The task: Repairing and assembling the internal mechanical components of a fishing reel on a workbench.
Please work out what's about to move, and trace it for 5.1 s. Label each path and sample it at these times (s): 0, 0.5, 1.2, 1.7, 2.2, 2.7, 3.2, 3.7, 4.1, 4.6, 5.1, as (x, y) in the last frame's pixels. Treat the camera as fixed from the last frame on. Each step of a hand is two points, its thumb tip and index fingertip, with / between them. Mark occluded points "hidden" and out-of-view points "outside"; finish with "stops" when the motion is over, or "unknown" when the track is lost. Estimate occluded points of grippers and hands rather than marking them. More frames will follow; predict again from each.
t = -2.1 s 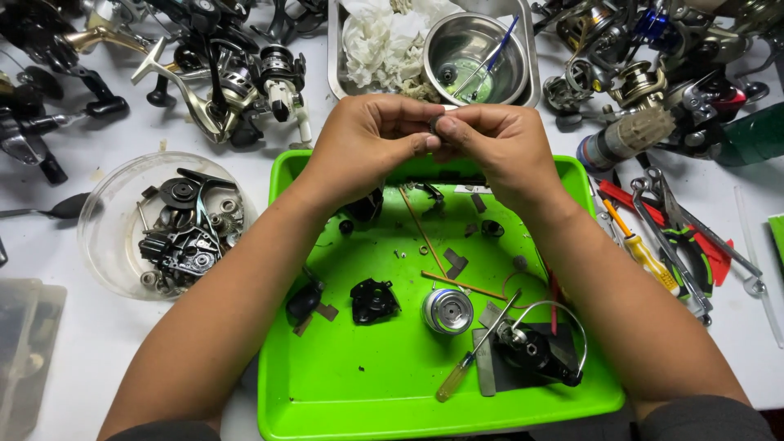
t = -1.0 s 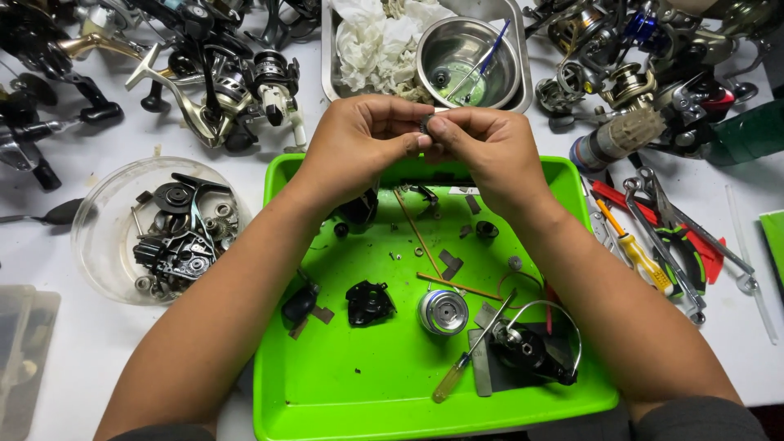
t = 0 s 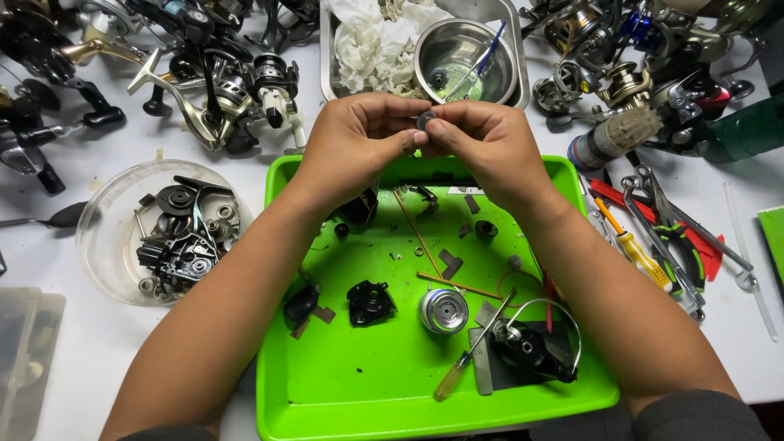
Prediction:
small dark sandpaper piece: (425, 119) (426, 123) (425, 125) (424, 123) (423, 120) (423, 123) (427, 128) (427, 124) (433, 118) (441, 113) (430, 120)
left hand: (428, 137)/(429, 103) (427, 139)/(430, 106) (425, 141)/(430, 109) (424, 138)/(429, 111) (425, 137)/(430, 110) (425, 140)/(430, 112) (429, 146)/(434, 114) (425, 138)/(427, 109) (420, 124)/(420, 98) (412, 120)/(416, 94) (420, 127)/(426, 112)
right hand: (431, 123)/(423, 118) (433, 125)/(427, 122) (433, 124)/(427, 124) (430, 132)/(422, 125) (432, 124)/(423, 121) (431, 123)/(425, 127) (436, 127)/(428, 125) (433, 131)/(428, 123) (441, 125)/(433, 118) (446, 116)/(441, 111) (434, 131)/(432, 115)

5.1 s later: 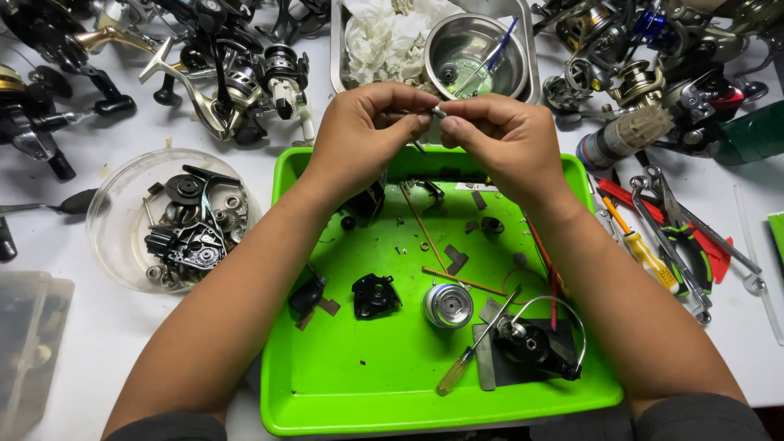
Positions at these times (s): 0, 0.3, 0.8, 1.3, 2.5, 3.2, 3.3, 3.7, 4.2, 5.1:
small round metal gear: (437, 113) (438, 107) (440, 106) (440, 105) (424, 91) (403, 69) (401, 69) (398, 70) (397, 65) (403, 69)
small dark sandpaper piece: (441, 114) (443, 109) (480, 81) (484, 89) (475, 265) stops
thin wooden stick: (423, 228) (423, 228) (423, 228) (423, 228) (423, 228) (423, 228) (423, 228) (404, 222) (408, 228) (486, 110)
left hand: (430, 121)/(436, 106) (434, 122)/(439, 78) (434, 122)/(438, 69) (433, 118)/(438, 73) (419, 95)/(433, 85) (403, 82)/(410, 66) (400, 82)/(408, 63) (399, 81)/(407, 63) (396, 79)/(399, 46) (403, 89)/(402, 46)
right hand: (444, 126)/(443, 110) (444, 120)/(448, 111) (477, 101)/(494, 61) (490, 96)/(488, 89) (471, 241)/(471, 235) (430, 232)/(449, 227) (426, 228)/(446, 229) (431, 230)/(450, 227) (428, 228)/(453, 231) (486, 150)/(478, 100)

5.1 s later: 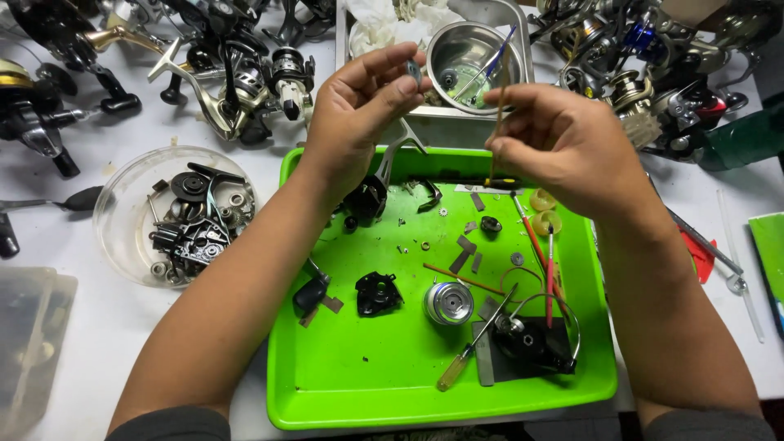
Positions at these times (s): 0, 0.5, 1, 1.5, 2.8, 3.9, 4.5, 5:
small round metal gear: (413, 71) (448, 111) stops
thin wooden stick: (501, 108) (582, 58) (573, 63) (573, 63) (568, 88) (576, 88) (582, 91) (580, 98)
left hand: (412, 90)/(412, 49) (438, 116)/(455, 95) (441, 118)/(457, 97) (442, 122)/(452, 95) (441, 124)/(448, 93) (440, 120)/(459, 100) (441, 122)/(456, 98) (437, 116)/(454, 95)
right hand: (490, 149)/(483, 102) (513, 96)/(529, 87) (502, 100)/(515, 94) (500, 105)/(512, 101) (502, 113)/(520, 105) (506, 110)/(523, 104) (498, 117)/(516, 111) (497, 122)/(514, 117)

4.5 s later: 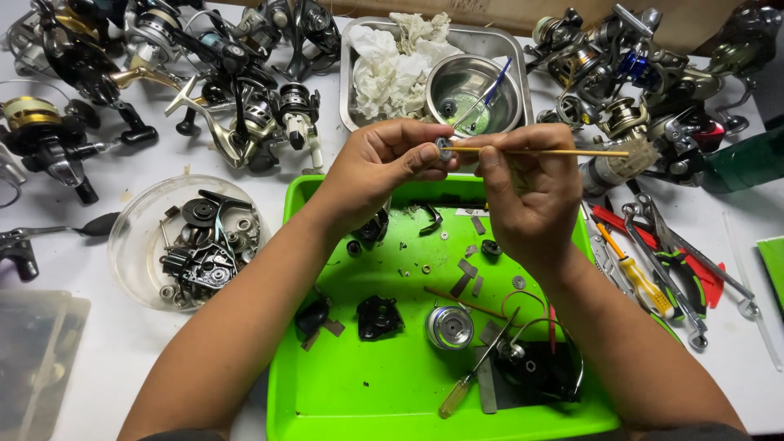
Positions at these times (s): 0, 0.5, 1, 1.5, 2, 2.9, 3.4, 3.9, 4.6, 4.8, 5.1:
small round metal gear: (443, 148) (441, 144) (434, 134) (441, 145) (443, 146) (444, 156) (448, 156) (449, 158) (437, 143) stops
thin wooden stick: (538, 152) (536, 157) (555, 144) (540, 145) (538, 147) (521, 162) (531, 159) (530, 150) (541, 121) (462, 222) (437, 258)
left hand: (435, 154)/(450, 131) (432, 149)/(448, 128) (433, 148)/(443, 116) (443, 162)/(440, 96) (444, 163)/(439, 92) (448, 172)/(433, 82) (450, 176)/(431, 80) (454, 176)/(434, 80) (442, 153)/(445, 141) (436, 148)/(440, 129) (434, 152)/(441, 132)
right hand: (488, 152)/(504, 147) (487, 156)/(503, 152) (511, 143)/(519, 134) (500, 146)/(505, 135) (497, 147)/(499, 138) (474, 158)/(478, 153) (485, 156)/(490, 153) (489, 147)/(496, 141) (504, 163)/(495, 146) (466, 253)/(454, 244) (444, 281)/(435, 266)

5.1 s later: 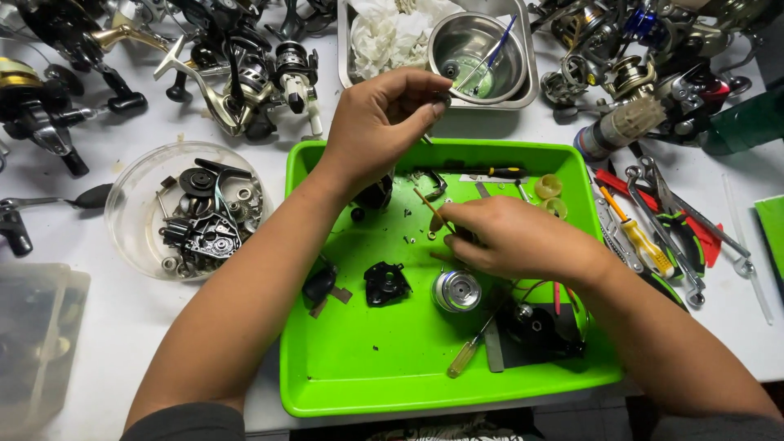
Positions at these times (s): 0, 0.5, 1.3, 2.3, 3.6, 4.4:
small round metal gear: (441, 98) (439, 94) (435, 86) (437, 98) (434, 171) (442, 185)
thin wooden stick: (443, 222) (455, 194) (475, 200) (474, 189) (433, 228) (433, 228)
left hand: (442, 109)/(449, 87) (442, 103)/(446, 88) (424, 89)/(444, 60) (436, 104)/(447, 83) (429, 163)/(438, 129) (409, 167)/(427, 144)
right hand: (451, 244)/(442, 230) (456, 216)/(451, 206) (458, 196)/(444, 184) (467, 197)/(450, 163) (469, 195)/(462, 170) (445, 193)/(444, 172)

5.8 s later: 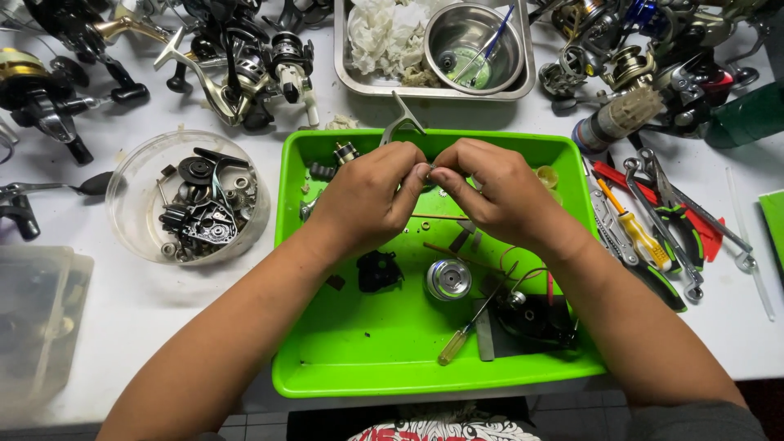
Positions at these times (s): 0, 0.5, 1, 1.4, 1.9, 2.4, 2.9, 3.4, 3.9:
small round metal gear: (430, 175) (437, 172) (449, 163) (456, 158) (472, 102) (449, 34) (427, 78) hidden hidden
crumpled white tissue: hidden hidden hidden (381, 20) (412, 14) (459, 58) (438, 98) (436, 115) (428, 122)
left hand: (422, 167)/(420, 177) (428, 168)/(426, 172) (407, 25)/(405, 23) (351, 24)/(351, 37) outside/(384, 7) (437, 35)/(439, 26) (420, 86)/(422, 68) (442, 102)/(441, 80) (441, 106)/(449, 81)
right hand: (438, 167)/(435, 176) (441, 173)/(437, 176) (455, 161)/(463, 173) (462, 158)/(469, 167) (482, 101)/(473, 106) (460, 27)/(456, 27) (460, 73)/(450, 57) (450, 77)/(443, 87) (445, 99)/(436, 90)

